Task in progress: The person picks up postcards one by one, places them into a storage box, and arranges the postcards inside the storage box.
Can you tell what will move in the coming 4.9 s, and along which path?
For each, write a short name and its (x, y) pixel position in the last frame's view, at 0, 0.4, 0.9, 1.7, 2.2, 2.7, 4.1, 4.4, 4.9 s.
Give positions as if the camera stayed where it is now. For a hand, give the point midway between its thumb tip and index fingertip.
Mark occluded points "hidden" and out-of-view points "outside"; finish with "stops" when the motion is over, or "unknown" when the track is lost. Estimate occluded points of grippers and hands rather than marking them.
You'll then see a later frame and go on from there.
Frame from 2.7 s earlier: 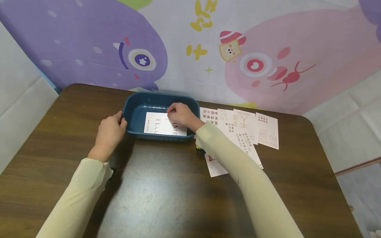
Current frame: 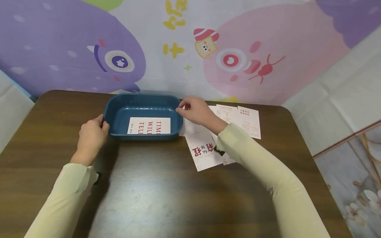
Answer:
white postcard with lines of Chinese and Japanese text: (227, 157) (227, 157) (227, 157) (227, 157) (227, 157) (236, 145) (240, 145) (241, 145) (243, 143)
right hand: (177, 110) (192, 112) (208, 114) (225, 125) (232, 134) (234, 138) (232, 140) (234, 138) (238, 133)

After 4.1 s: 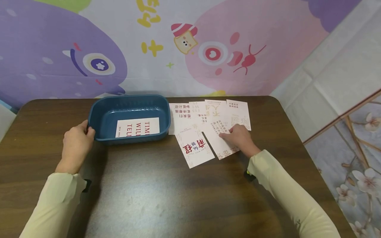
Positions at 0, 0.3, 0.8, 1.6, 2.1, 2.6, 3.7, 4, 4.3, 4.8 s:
white postcard with lines of Chinese and Japanese text: (221, 140) (223, 140) (224, 137) (226, 132) (227, 128) (222, 121) (202, 109) (197, 108) (193, 108) (186, 105)
right hand: (222, 134) (224, 132) (228, 127) (229, 122) (230, 116) (221, 108) (198, 97) (193, 95) (189, 95) (182, 92)

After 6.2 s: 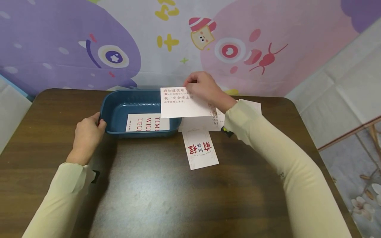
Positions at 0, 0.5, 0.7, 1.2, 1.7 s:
white postcard with lines of Chinese and Japanese text: (188, 102) (184, 102) (183, 102) (178, 101) (174, 100)
right hand: (184, 88) (180, 88) (179, 87) (175, 86) (170, 86)

